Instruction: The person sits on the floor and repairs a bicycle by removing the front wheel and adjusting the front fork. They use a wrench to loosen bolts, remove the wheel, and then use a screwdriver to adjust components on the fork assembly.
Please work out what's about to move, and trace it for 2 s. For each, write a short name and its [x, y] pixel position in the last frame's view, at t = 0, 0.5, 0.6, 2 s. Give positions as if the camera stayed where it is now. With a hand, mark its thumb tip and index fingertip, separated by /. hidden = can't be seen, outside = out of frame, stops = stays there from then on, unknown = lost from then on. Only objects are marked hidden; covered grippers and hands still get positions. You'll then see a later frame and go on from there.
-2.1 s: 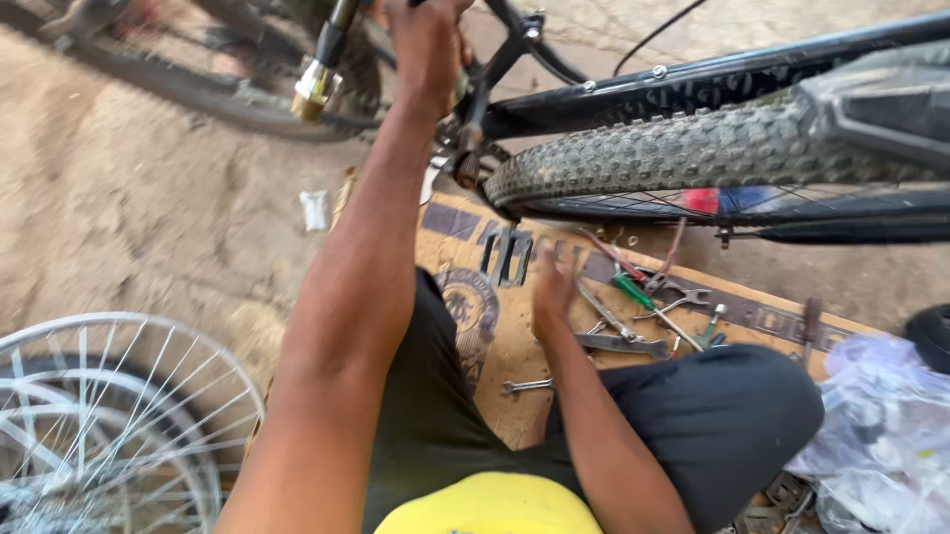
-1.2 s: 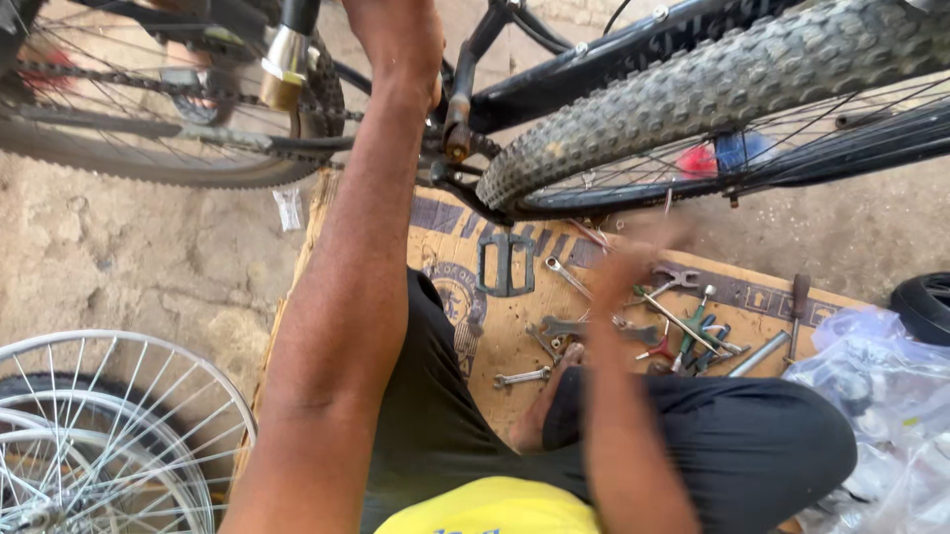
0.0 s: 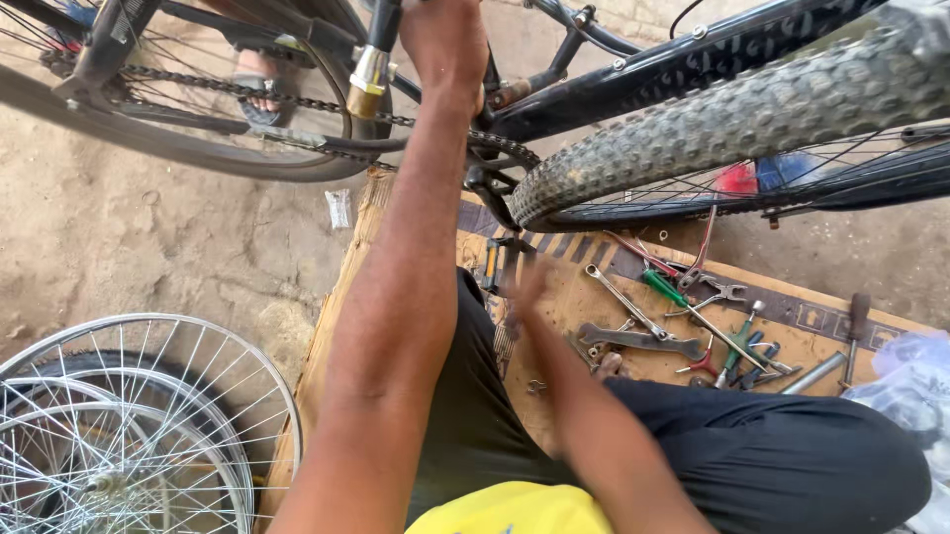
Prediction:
black and grey bicycle frame: [468, 96] [463, 92] [473, 92] [416, 25]
front wheel with fork and mudguard: [750, 141] [769, 132] [768, 130] [873, 220]
left hand: outside/[469, 18] [468, 3]/[467, 24] [465, 11]/[466, 28] outside
right hand: [539, 235]/[564, 236] [626, 229]/[626, 226] [670, 179]/[690, 158] outside/[874, 209]

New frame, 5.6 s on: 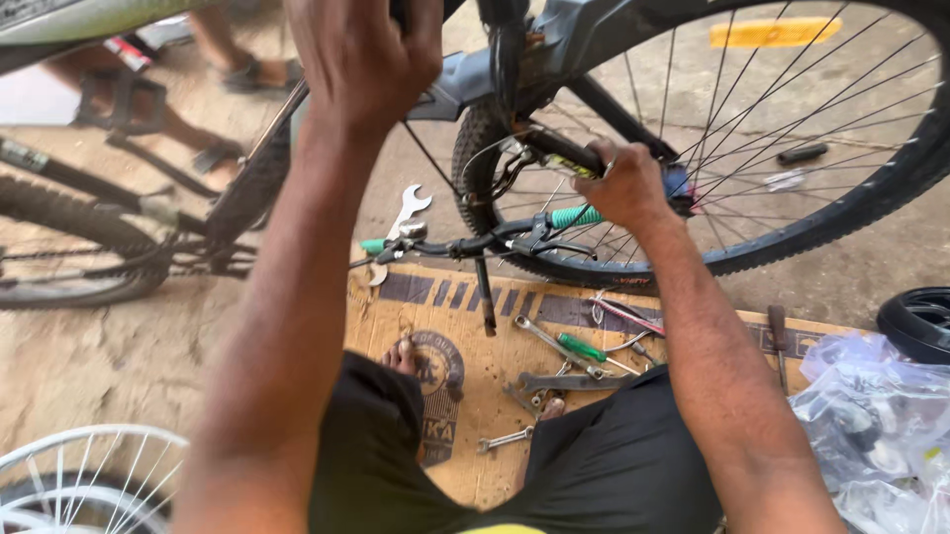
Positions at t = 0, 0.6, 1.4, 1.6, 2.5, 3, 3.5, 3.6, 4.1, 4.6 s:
black and grey bicycle frame: [267, 133] [273, 157] [266, 164] [276, 155] [213, 130] [128, 169] [238, 200] [237, 202] [226, 204] [214, 209]
front wheel with fork and mudguard: [683, 156] [675, 157] [669, 160] [673, 156] [671, 147] [695, 168] [708, 159] [712, 155] [730, 157] [724, 152]
left hand: outside/[383, 22] [356, 128]/[295, 72] [251, 162]/[309, 159] [232, 173]/[279, 139] [161, 135]/[179, 117] [92, 178]/[109, 160] [227, 186]/[251, 180] [235, 195]/[263, 193] [178, 172]/[234, 175] [188, 153]/[213, 160]
right hand: [575, 181]/[587, 153] [572, 196]/[579, 164] [564, 192]/[581, 159] [573, 192]/[583, 167] [576, 202]/[588, 175] [602, 229]/[623, 196] [653, 179]/[676, 178] [662, 176]/[679, 175] [673, 150]/[693, 145] [656, 124]/[674, 116]

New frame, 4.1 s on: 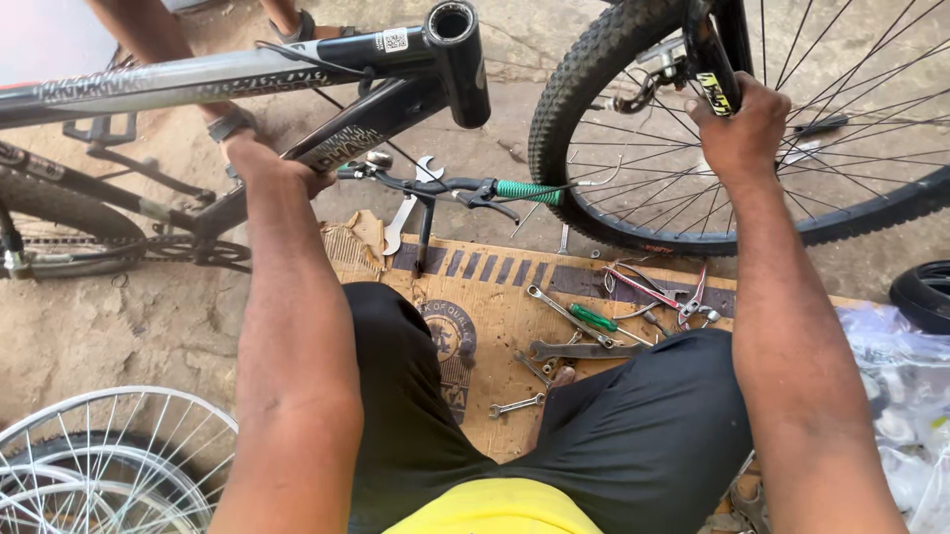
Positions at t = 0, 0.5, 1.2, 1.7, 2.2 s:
black and grey bicycle frame: [267, 148] [257, 151] [278, 155] [298, 159] [298, 159]
left hand: [225, 114]/[272, 123] [236, 95]/[255, 106] [378, 151]/[368, 162] [550, 59]/[546, 71] [551, 87]/[569, 101]
right hand: [695, 105]/[715, 100] [679, 81]/[697, 73] [657, 83]/[677, 74] [628, 114]/[655, 105] [631, 132]/[657, 123]

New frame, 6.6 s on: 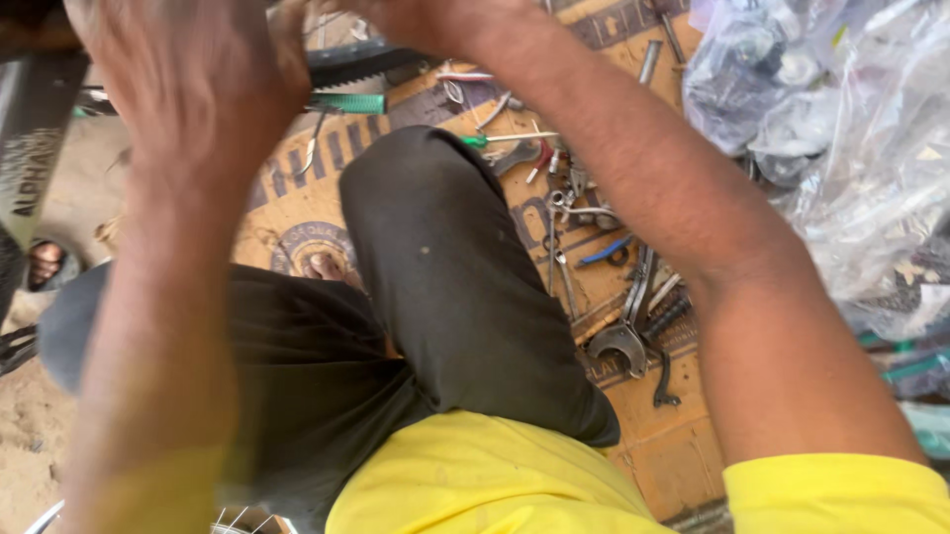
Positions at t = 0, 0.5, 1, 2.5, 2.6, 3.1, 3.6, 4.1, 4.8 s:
front wheel with fork and mudguard: [349, 37] [311, 46] hidden outside outside outside outside outside outside
metal locking pliers: [641, 285] [641, 285] [641, 285] hidden hidden hidden outside [228, 203] [225, 179]
left hand: [245, 16]/[192, 10] [228, 43]/[214, 20] [172, 36]/[165, 52] [158, 16]/[172, 48] [171, 17]/[186, 56] [141, 3]/[167, 41] outside/[162, 25] outside outside

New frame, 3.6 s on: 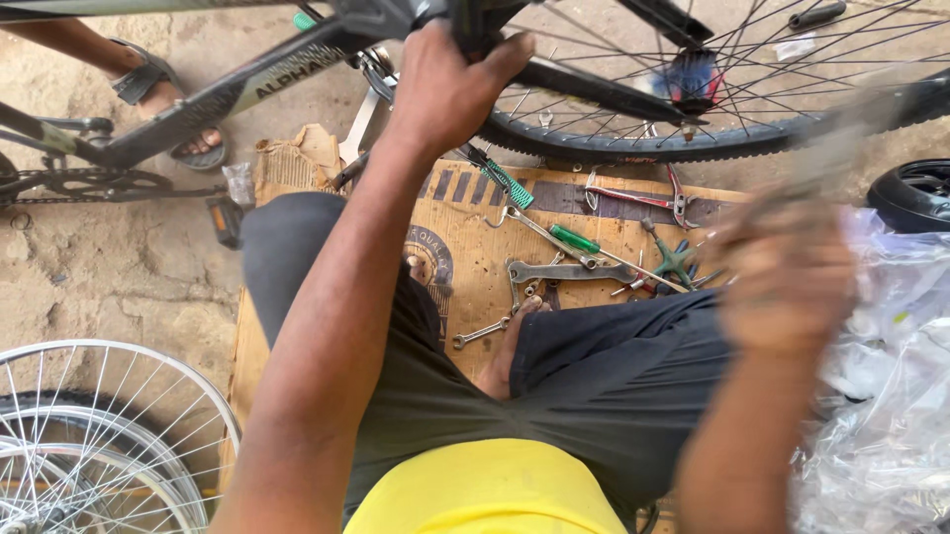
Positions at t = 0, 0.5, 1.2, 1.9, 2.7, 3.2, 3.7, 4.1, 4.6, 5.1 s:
front wheel with fork and mudguard: [683, 67] [670, 56] [689, 55] [688, 61] [642, 65] [662, 58] [653, 40] [686, 30] [703, 38] [697, 41]
metal locking pliers: [809, 171] [429, 210] [455, 196] [476, 200] [494, 202] [454, 248] [511, 290] stops
left hand: [524, 44]/[492, 64] [536, 14]/outside [548, 16]/[523, 1] [566, 58]/[528, 79] [544, 82]/[517, 49] [548, 117]/[539, 55] [557, 121]/[559, 79] [564, 119]/[561, 68] [531, 143]/[546, 170] [536, 143]/[547, 172]
right hand: [757, 253]/[771, 230] [430, 251]/[405, 206] [469, 256]/[427, 196] [491, 242]/[443, 199] [479, 258]/[453, 240] [448, 282]/[431, 277] [587, 117]/[634, 79] [615, 55]/[616, 58] [624, 38]/[622, 47] [623, 45]/[618, 49]

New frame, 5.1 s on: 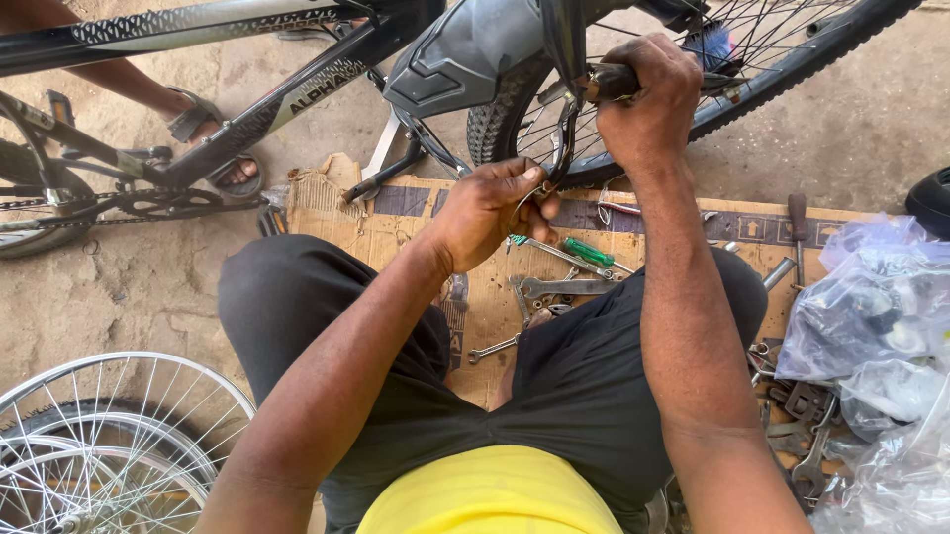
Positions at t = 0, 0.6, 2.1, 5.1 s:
front wheel with fork and mudguard: [690, 56] [696, 58] [815, 6] [648, 144]
handlebar with green grips and brake cable: [430, 144] [430, 144] [416, 156] [389, 170]
left hand: [528, 163]/[540, 191] [518, 151]/[533, 191] [517, 246]/[525, 224] unknown
right hand: [617, 62]/[611, 67] [611, 65]/[610, 70] outside [750, 131]/[820, 52]

